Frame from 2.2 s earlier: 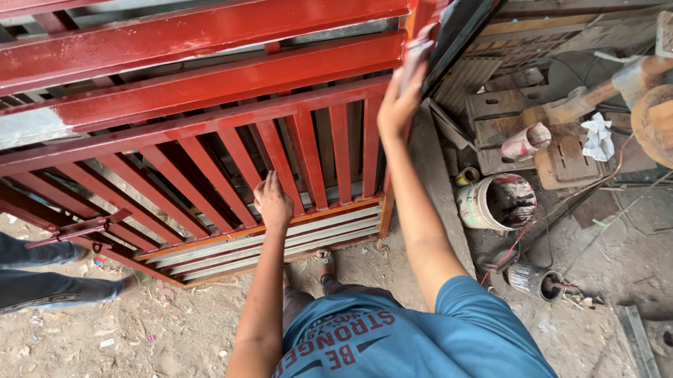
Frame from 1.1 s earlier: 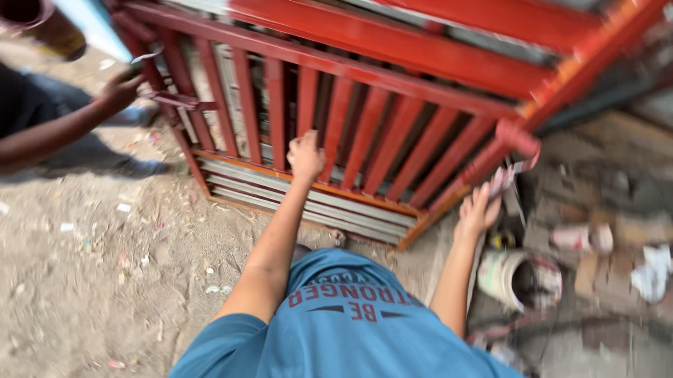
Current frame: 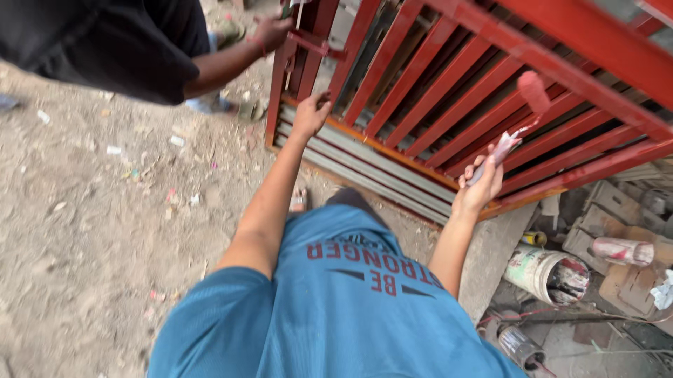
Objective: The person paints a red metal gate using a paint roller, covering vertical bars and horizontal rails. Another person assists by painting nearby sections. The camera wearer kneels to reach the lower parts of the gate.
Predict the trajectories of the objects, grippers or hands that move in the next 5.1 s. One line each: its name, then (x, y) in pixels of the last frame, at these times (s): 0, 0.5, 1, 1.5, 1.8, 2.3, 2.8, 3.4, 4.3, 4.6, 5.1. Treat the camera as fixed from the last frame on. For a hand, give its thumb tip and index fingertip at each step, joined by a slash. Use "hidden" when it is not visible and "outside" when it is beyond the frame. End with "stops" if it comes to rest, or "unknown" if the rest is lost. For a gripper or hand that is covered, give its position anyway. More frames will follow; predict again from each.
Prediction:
paint roller with pale pink handle: (510, 140) (471, 107) (435, 71) (428, 80) (420, 70) (427, 8) outside outside outside outside outside
left hand: (336, 95)/(334, 82) (320, 95)/(319, 83) (345, 39)/(344, 7) outside outside (351, 40)/(352, 2) (352, 34)/(361, 1) (348, 34)/(355, 3) (324, 26)/outside (320, 19)/outside (306, 20)/outside
right hand: (493, 159)/(494, 146) (456, 124)/(454, 115) (423, 92)/(421, 88) (417, 101)/(418, 93) (408, 91)/(411, 83) (418, 12)/(436, 3) outside outside outside outside outside

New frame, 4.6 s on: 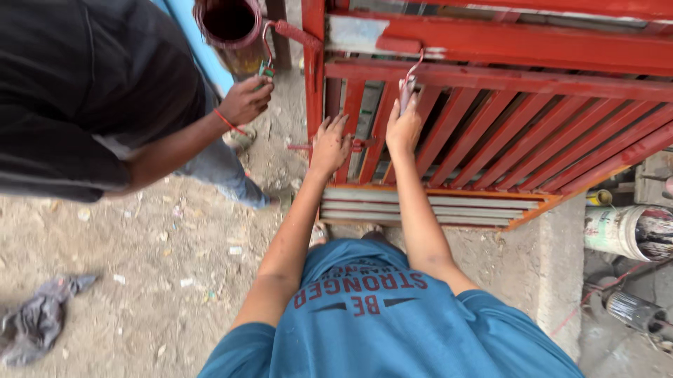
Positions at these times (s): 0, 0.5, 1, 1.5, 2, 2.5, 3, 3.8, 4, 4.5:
paint roller with pale pink handle: (408, 83) (400, 75) (394, 66) (375, 67) (369, 67) (362, 73) (364, 71) (365, 71) (370, 69) (393, 63)
left hand: (353, 133)/(349, 107) (340, 137)/(336, 114) (337, 137)/(334, 116) (337, 140)/(334, 119) (325, 136)/(320, 115) (331, 136)/(326, 114) (327, 140)/(324, 118) (334, 128)/(331, 107) (338, 126)/(334, 105) (359, 125)/(357, 101)
right hand: (398, 86)/(418, 74) (389, 86)/(408, 74) (384, 81)/(404, 69) (364, 79)/(387, 67) (358, 88)/(379, 73) (347, 89)/(371, 73) (354, 94)/(375, 75) (362, 85)/(378, 72) (360, 74)/(374, 69) (384, 65)/(392, 75)

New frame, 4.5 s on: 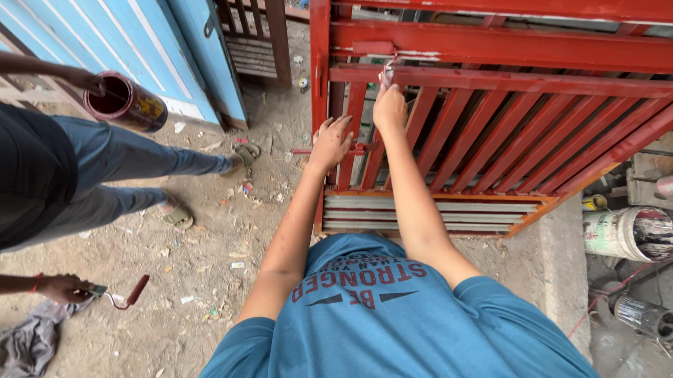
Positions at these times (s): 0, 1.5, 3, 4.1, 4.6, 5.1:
paint roller with pale pink handle: (387, 72) (407, 78) (471, 83) (457, 78) (388, 74) (431, 73)
left hand: (357, 131)/(354, 109) (352, 138)/(347, 120) (374, 152)/(372, 134) (366, 145)/(362, 131) (373, 147)/(368, 132) (360, 151)/(354, 136)
right hand: (378, 74)/(386, 84) (403, 83)/(413, 94) (464, 105)/(476, 107) (460, 99)/(471, 78) (393, 93)/(402, 69) (431, 92)/(447, 82)

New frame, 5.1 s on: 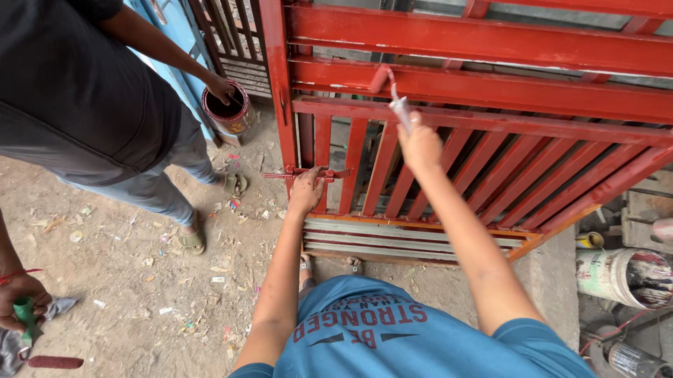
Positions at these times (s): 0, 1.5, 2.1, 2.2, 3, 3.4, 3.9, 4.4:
paint roller with pale pink handle: (399, 105) (372, 118) (377, 121) (360, 116) (397, 116) (401, 117) (362, 104) (349, 108)
left hand: (327, 175)/(323, 161) (336, 167)/(335, 153) (328, 168)/(327, 154) (335, 169)/(335, 155) (310, 166)/(308, 155) (339, 169)/(341, 155) (321, 180)/(318, 165) (307, 175)/(303, 163)
right hand: (398, 123)/(414, 114) (364, 121)/(364, 142) (368, 130)/(376, 130) (348, 127)/(358, 122) (385, 120)/(403, 115) (391, 121)/(396, 107) (355, 110)/(367, 107) (338, 107)/(344, 109)

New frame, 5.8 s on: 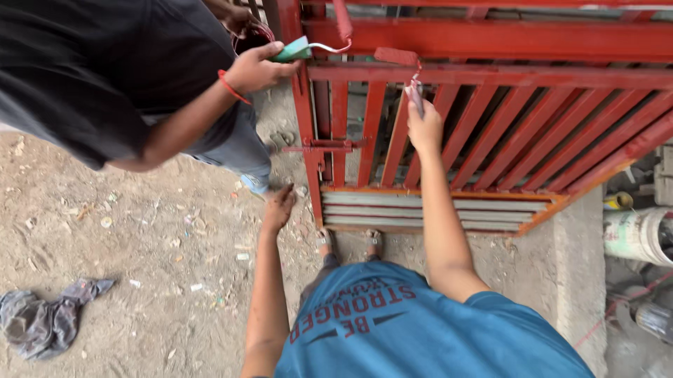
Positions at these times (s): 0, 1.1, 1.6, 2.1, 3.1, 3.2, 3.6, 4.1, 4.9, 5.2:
paint roller with pale pink handle: (414, 88) (393, 8) (386, 9) (374, 12) (353, 17) (349, 16) (336, 11) (366, 7) (487, 192) (482, 156)
left hand: (296, 188)/(294, 176) (295, 189)/(290, 177) (351, 146)/(350, 132) (366, 151)/(368, 138) (334, 148)/(335, 135) (328, 146)/(328, 132) (317, 149)/(317, 135) (311, 164)/(311, 151) (256, 229)/(255, 219) (331, 164)/(331, 152)
right hand: (409, 95)/(412, 95) (383, 14)/(387, 11) outside/(383, 1) unknown

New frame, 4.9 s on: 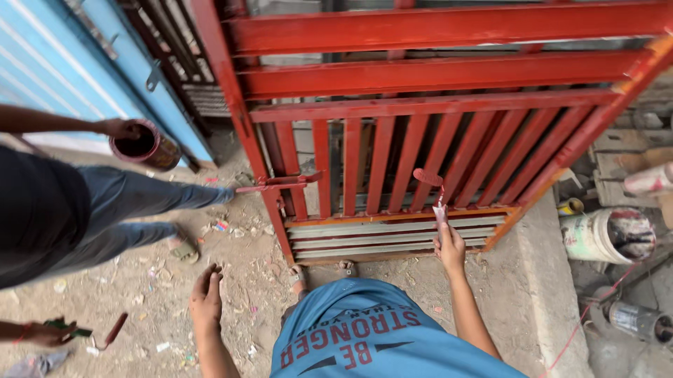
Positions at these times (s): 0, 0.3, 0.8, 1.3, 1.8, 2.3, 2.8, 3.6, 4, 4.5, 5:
paint roller with pale pink handle: (440, 210) (427, 177) (438, 202) (475, 83) (509, 69) (506, 58) (514, 57) (548, 57) (597, 57) (614, 46) (639, 44)
left hand: (217, 271)/(216, 262) (283, 197)/(283, 186) (277, 228)/(278, 217) (270, 224)/(270, 212) (255, 224)/(256, 215) (286, 219)/(285, 209) (437, 148)/(432, 127) (459, 141)/(452, 129) (465, 142)/(458, 130) (477, 144)/(470, 133) (476, 152)/(468, 140)
right hand: (442, 219)/(432, 217) (426, 199)/(419, 196) (435, 218)/(434, 211) (471, 107)/(487, 91) (510, 71)/(507, 71) (511, 60)/(508, 62) (524, 63)/(517, 62) (563, 75)/(556, 69) (611, 65)/(600, 62) (626, 55)/(611, 58) (643, 53)/(632, 61)

